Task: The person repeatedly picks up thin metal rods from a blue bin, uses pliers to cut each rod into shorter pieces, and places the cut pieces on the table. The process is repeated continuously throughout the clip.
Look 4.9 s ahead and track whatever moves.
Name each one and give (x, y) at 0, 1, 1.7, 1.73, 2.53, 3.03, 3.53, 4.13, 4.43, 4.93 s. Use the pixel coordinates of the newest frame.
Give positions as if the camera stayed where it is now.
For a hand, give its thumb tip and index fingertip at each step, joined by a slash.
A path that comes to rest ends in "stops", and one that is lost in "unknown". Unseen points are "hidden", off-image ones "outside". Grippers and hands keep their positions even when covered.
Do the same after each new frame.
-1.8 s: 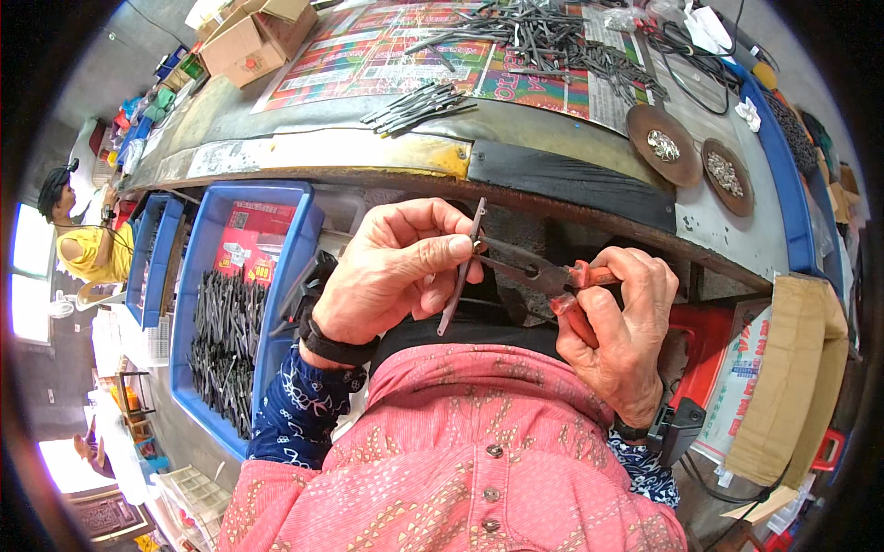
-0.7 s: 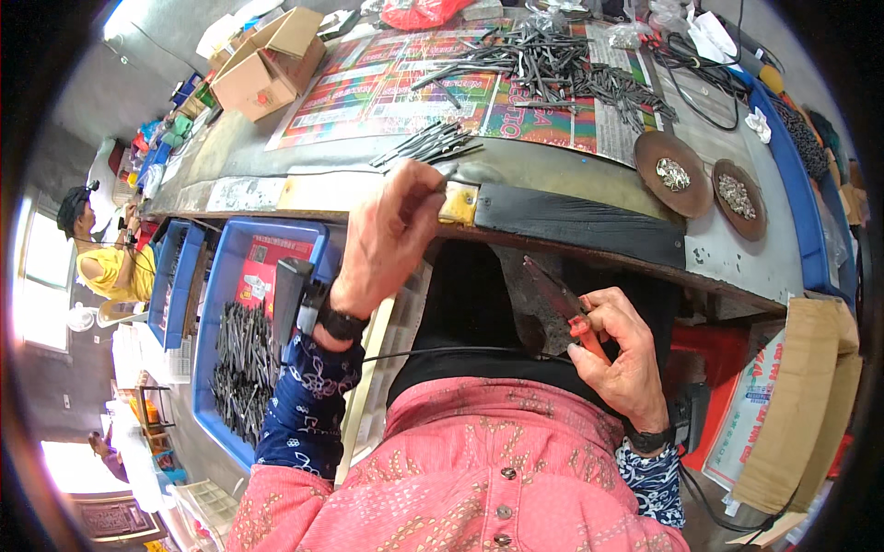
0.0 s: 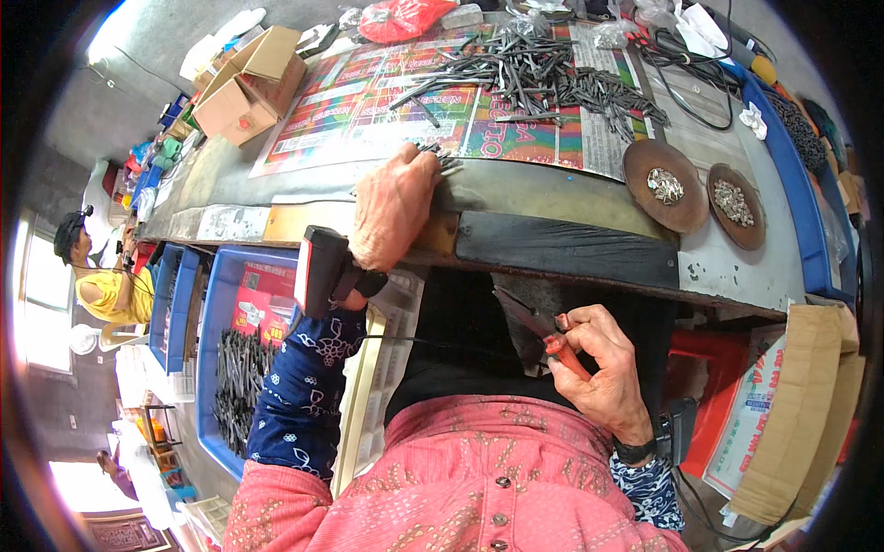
red-handled pliers: (544, 334) (537, 347) (530, 376) (530, 373) (534, 341) (530, 339) (554, 324) (543, 348) (543, 355) (531, 374)
bunch of thin dark metal rods: hidden (391, 302) (439, 375) (440, 367) hidden hidden (413, 228) (398, 304) (407, 314) (425, 368)
thin dark metal rod: hidden (442, 343) (478, 343) (479, 339) hidden hidden hidden hidden hidden hidden
thin dark metal rod: hidden hidden hidden hidden hidden hidden hidden (450, 343) (456, 353) (479, 340)
left hand: (433, 175)/(430, 173) (436, 314)/(450, 309) (451, 349)/(467, 342) (448, 344)/(469, 337) (415, 183)/(409, 168) (421, 193)/(420, 182) (451, 231)/(447, 227) (446, 315)/(455, 314) (455, 337)/(458, 329) (466, 353)/(472, 340)
right hand: (557, 363)/(562, 346) (561, 371)/(570, 364) (541, 416)/(539, 396) (539, 413)/(538, 392) (546, 375)/(550, 357) (543, 369)/(546, 356) (559, 356)/(570, 340) (562, 370)/(574, 362) (559, 380)/(575, 375) (543, 413)/(542, 395)

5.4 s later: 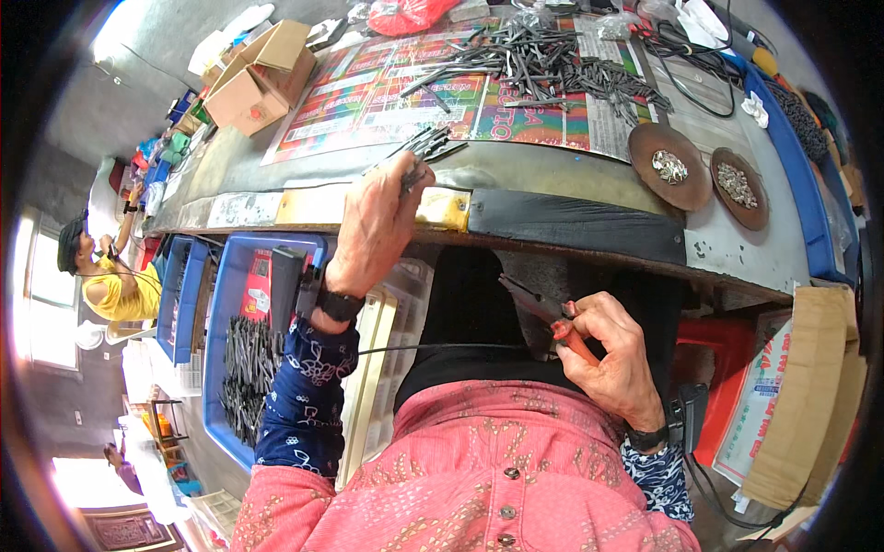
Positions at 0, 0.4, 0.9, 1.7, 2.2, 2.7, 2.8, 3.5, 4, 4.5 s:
red-handled pliers: (552, 319) (546, 318) (547, 316) (554, 317) (547, 335) (541, 341) (547, 333) (542, 325) (539, 323) (563, 299)
bunch of thin dark metal rods: (412, 177) (437, 159) (443, 151) (411, 273) (418, 298) (449, 330) (451, 297) (420, 148) (433, 160) (416, 208)
thin dark metal rod: hidden hidden hidden (469, 306) (471, 317) (496, 296) hidden hidden hidden hidden
left hand: (423, 176)/(419, 172) (429, 165)/(436, 147) (428, 161)/(429, 144) (460, 277)/(470, 268) (473, 308)/(472, 296) (460, 312)/(489, 288) (457, 282)/(477, 254) (415, 163)/(411, 146) (419, 177)/(422, 156) (460, 216)/(462, 213)
right hand: (566, 349)/(572, 332) (562, 343)/(564, 328) (562, 341)/(565, 326) (572, 344)/(584, 334) (561, 358)/(567, 344) (554, 382)/(555, 360) (559, 370)/(562, 348) (555, 353)/(558, 339) (555, 352)/(557, 338) (573, 326)/(582, 311)

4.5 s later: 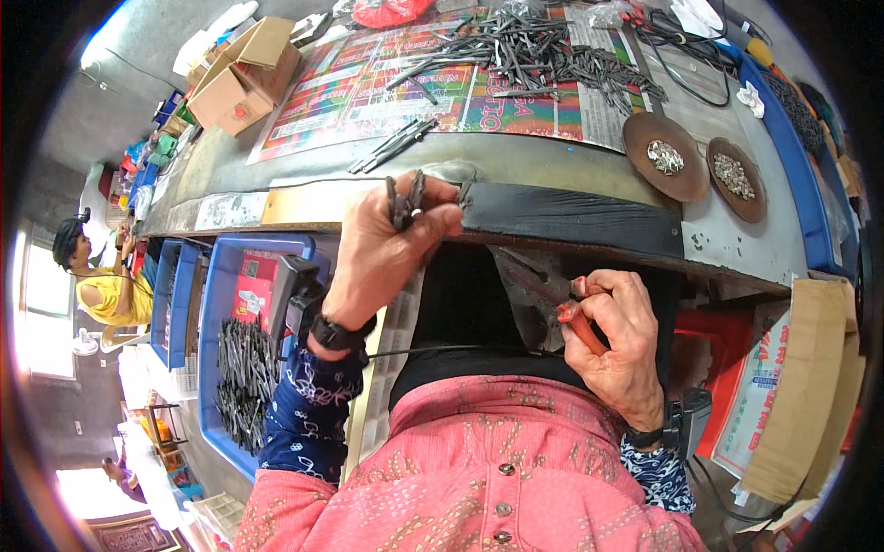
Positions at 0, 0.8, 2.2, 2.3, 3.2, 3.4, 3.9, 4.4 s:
red-handled pliers: (558, 294) (548, 322) (548, 317) (547, 317) (540, 316) (541, 316) (551, 304) (556, 314)
bunch of thin dark metal rods: (403, 204) (400, 284) (386, 149) (388, 146) (406, 129) (402, 128) (375, 171) (393, 277)
thin dark metal rod: (464, 193) (458, 321) hidden hidden hidden hidden hidden hidden
left hand: (449, 212)/(451, 208) (454, 292)/(458, 290) (400, 150)/(393, 150) (400, 146)/(394, 143) (414, 145)/(402, 126) (406, 139)/(395, 123) (423, 169)/(420, 162) (456, 279)/(465, 268)
right hand: (569, 322)/(577, 306) (573, 344)/(584, 337) (559, 348)/(564, 333) (559, 348)/(564, 333) (554, 346)/(557, 331) (555, 344)/(558, 330) (564, 339)/(570, 321) (574, 341)/(589, 331)

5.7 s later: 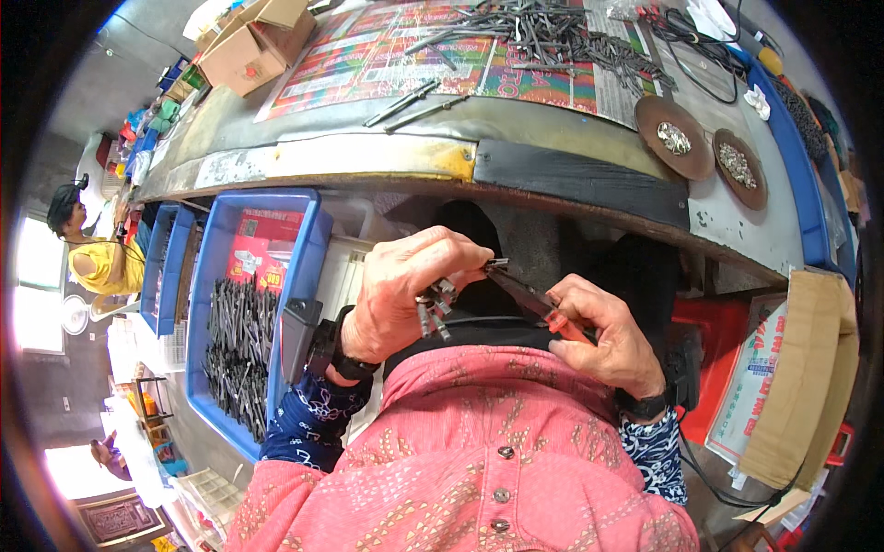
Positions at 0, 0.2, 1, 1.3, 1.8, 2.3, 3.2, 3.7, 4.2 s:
red-handled pliers: (544, 308) (551, 286) (549, 277) (551, 275) (571, 266) (554, 283) (543, 292) (542, 286) (542, 280)
bunch of thin dark metal rods: (435, 305) (454, 246) (444, 113) (447, 115) (412, 201) (408, 226) (457, 271) (399, 112) (424, 104)
thin dark metal rod: (427, 113) (427, 113) hidden hidden (476, 231) (465, 274) (486, 232) hidden hidden
left hand: (474, 279)/(490, 256) (460, 236)/(474, 214) (424, 117)/(433, 101) (426, 117)/(435, 103) (474, 210)/(481, 202) (460, 243)/(469, 233) (464, 247)/(482, 221) (408, 111)/(401, 106) (405, 119)/(413, 95)
right hand: (557, 350)/(555, 330) (563, 327)/(566, 304) (562, 308)/(567, 290) (563, 303)/(568, 289) (587, 294)/(600, 283) (577, 312)/(592, 299) (558, 336)/(560, 311) (561, 313)/(566, 300) (559, 306)/(569, 294)

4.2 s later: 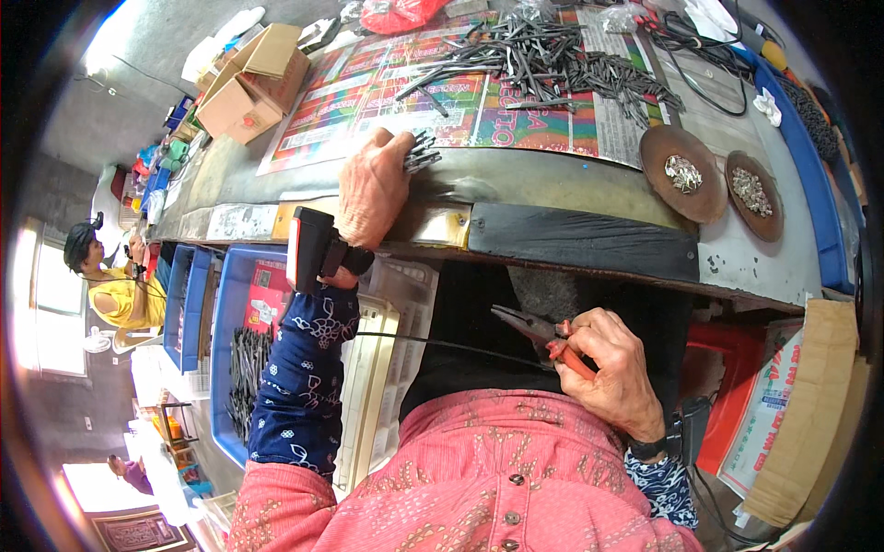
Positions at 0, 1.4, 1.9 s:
red-handled pliers: (546, 335) (553, 352) (548, 371)
bunch of thin dark metal rods: (420, 153) (399, 312) (419, 349)
thin dark metal rod: hidden (452, 382) (480, 343)
left hand: (402, 170)/(408, 145) (450, 320)/(463, 315) (479, 349)/(470, 338)
right hand: (564, 361)/(573, 349) (576, 376)/(588, 368) (565, 400)/(561, 383)

